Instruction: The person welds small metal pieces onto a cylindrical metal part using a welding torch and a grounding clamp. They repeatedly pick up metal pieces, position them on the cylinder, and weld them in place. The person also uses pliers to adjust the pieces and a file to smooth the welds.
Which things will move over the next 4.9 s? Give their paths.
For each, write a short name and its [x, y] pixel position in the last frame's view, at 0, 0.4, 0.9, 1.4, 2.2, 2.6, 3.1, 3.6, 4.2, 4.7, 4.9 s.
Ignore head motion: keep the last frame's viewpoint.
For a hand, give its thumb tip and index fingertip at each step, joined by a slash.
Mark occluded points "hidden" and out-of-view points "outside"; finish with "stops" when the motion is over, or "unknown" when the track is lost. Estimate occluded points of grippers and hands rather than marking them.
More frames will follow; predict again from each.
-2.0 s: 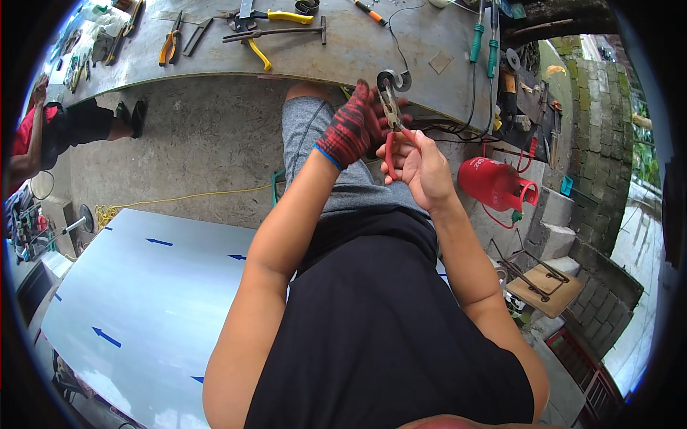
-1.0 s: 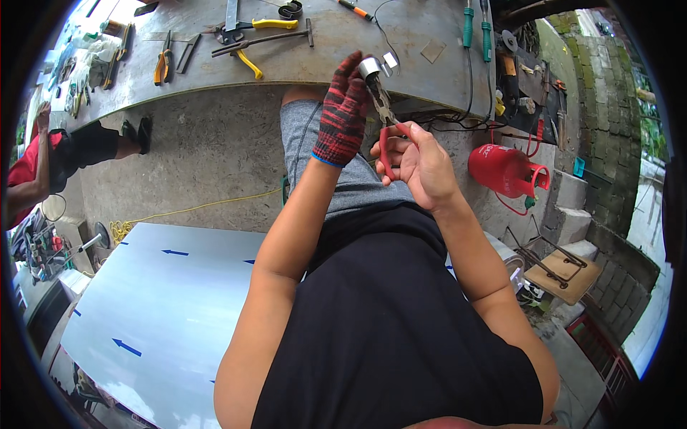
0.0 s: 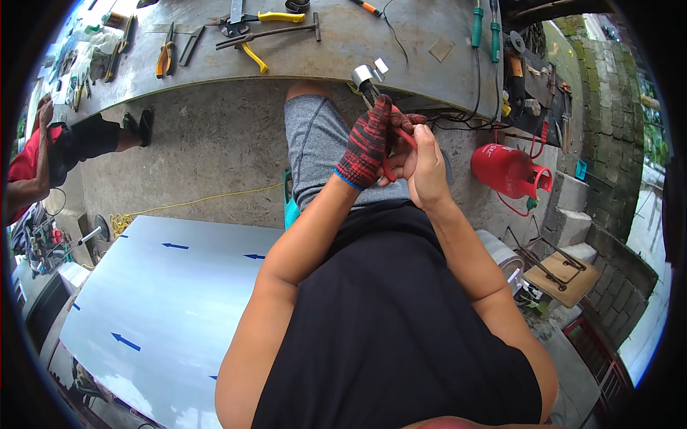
red-handled pliers: [385, 118] [378, 120] [373, 104] [356, 106] [364, 90] [364, 90] [343, 96] [344, 106] [340, 99] [341, 93] [340, 90]
curved cylindrical metal part: [368, 74] [354, 76] [349, 59] [334, 65] [337, 51] [329, 48] [313, 53] [318, 62] [314, 59] [313, 55] [312, 52]
left hand: [382, 95]/[405, 124] [379, 93]/[399, 117] [369, 79]/[381, 100] [356, 84]/[364, 103] [358, 69]/[374, 81] [360, 77]/[381, 86] [336, 78]/[351, 96] [337, 89]/[351, 106] [334, 85]/[347, 103] [334, 81]/[350, 97] [333, 78]/[350, 93]
right hand: [419, 124]/[394, 126] [423, 111]/[395, 126] [429, 121]/[424, 120] [415, 87]/[427, 68] [384, 142]/[405, 99] [384, 138]/[407, 100] [430, 60]/[428, 50] outside outside outside outside

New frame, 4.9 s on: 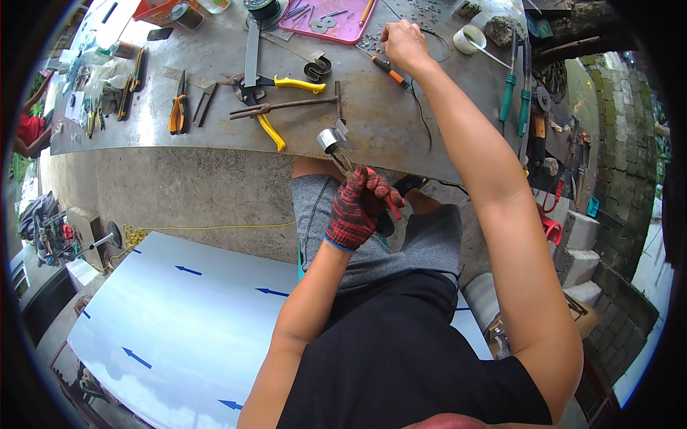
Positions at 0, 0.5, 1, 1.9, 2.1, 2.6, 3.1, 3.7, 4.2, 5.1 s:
red-handled pliers: [360, 182] [359, 179] [372, 173] [397, 161] [400, 158] [418, 185] [435, 185] stops
curved cylindrical metal part: [332, 136] [331, 135] [345, 128] [371, 114] [380, 115] [404, 133] [423, 127] [424, 129] [421, 140] [437, 116]
tiny metal piece: hidden hidden [383, 44] [387, 143] [386, 155] [401, 172] [410, 174] hidden hidden hidden
right hand: [385, 42]/[385, 37] [379, 42]/[381, 37] [383, 43]/[387, 37] [395, 147]/[396, 139] [396, 156]/[400, 152] [410, 172]/[414, 174] [415, 172]/[424, 176] [437, 155]/[418, 120] [437, 163]/[421, 140] [453, 170]/[444, 111]

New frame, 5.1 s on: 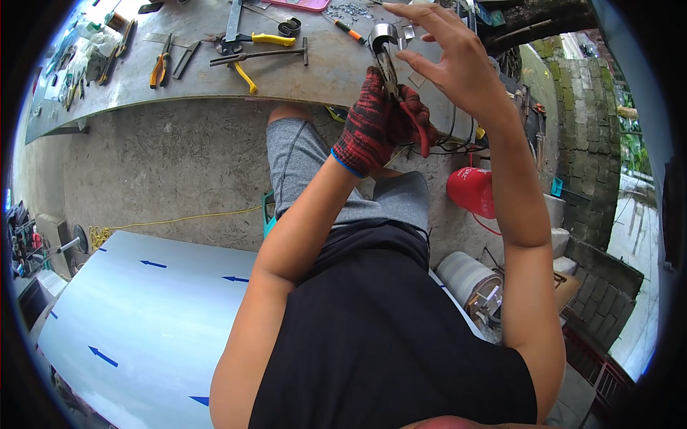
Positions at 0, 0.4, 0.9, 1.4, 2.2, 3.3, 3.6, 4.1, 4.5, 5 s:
red-handled pliers: [396, 98] [401, 99] [404, 106] [399, 105] [398, 106] [388, 105] [379, 103] [359, 103] [354, 97] [344, 90]
curved cylindrical metal part: [389, 38] [398, 40] [402, 58] [396, 48] [395, 52] [378, 49] [373, 55] [352, 58] [343, 52] [331, 46]
left hand: [364, 68]/[408, 94] [371, 70]/[416, 102] [378, 69]/[422, 95] [372, 75]/[414, 103] [369, 79]/[411, 107] [358, 79]/[399, 104] [346, 84]/[390, 111] [332, 86]/[372, 111] [325, 78]/[366, 105] [316, 74]/[356, 97]
right hand: [404, 55]/[389, 5] [412, 58]/[417, 13] [406, 69]/[394, 39] [402, 64]/[386, 22] [401, 61]/[389, 38] [394, 57]/[383, 16] [428, 44]/[422, 16] [427, 72]/[424, 55] [435, 55]/[436, 50] [427, 21]/[437, 23]

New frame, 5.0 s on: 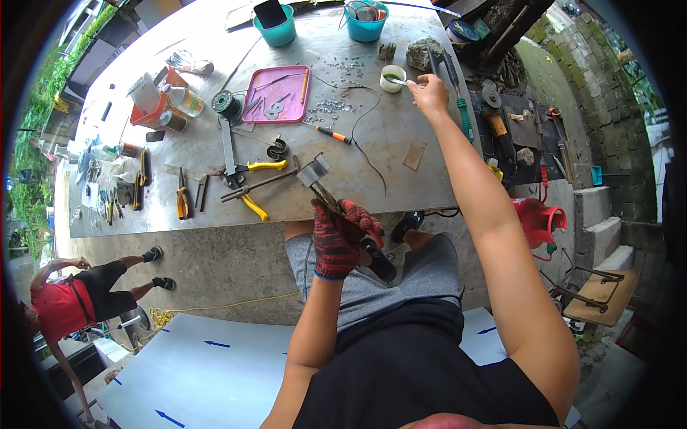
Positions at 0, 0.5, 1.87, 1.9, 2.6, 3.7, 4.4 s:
red-handled pliers: [337, 210] [336, 211] [336, 197] [337, 198] [323, 202] [330, 206] [332, 203]
curved cylindrical metal part: [313, 171] [311, 171] [297, 158] [297, 159] [291, 169] stops
thin metal applicator strip: [406, 83] [409, 74] [352, 225] [352, 227] [332, 231] [341, 235] [346, 232]
left hand: [308, 202]/[350, 214] [307, 202]/[348, 214] [307, 193]/[345, 191] [308, 192]/[345, 190] [331, 196]/[361, 199] [342, 198]/[367, 194] [316, 200]/[354, 188]
right hand: [407, 83]/[418, 79] [414, 77]/[415, 74] [372, 221]/[369, 217] [370, 224]/[368, 220] [343, 239]/[342, 233] [353, 238]/[347, 233] [358, 239]/[351, 234]

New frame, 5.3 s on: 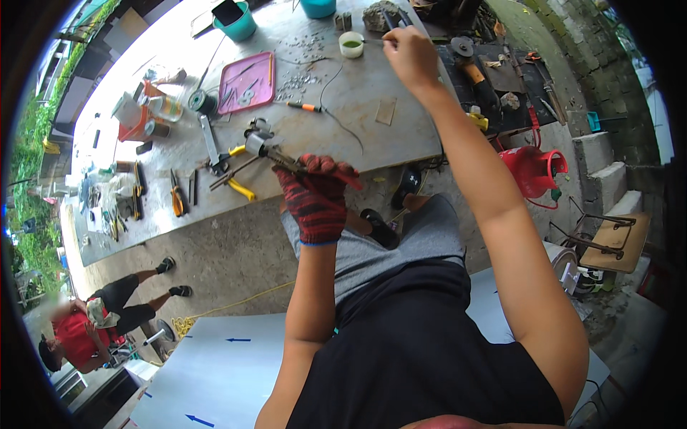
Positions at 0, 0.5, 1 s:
red-handled pliers: [296, 168] [301, 159] [307, 153]
curved cylindrical metal part: [258, 140] [267, 131] [271, 124]
thin metal applicator strip: [379, 40] [358, 42] [369, 53]
left hand: [273, 167]/[309, 164] [278, 158]/[313, 155] [283, 151]/[318, 151]
right hand: [386, 41]/[388, 39] [361, 40]/[364, 40] [435, 55]/[440, 51]

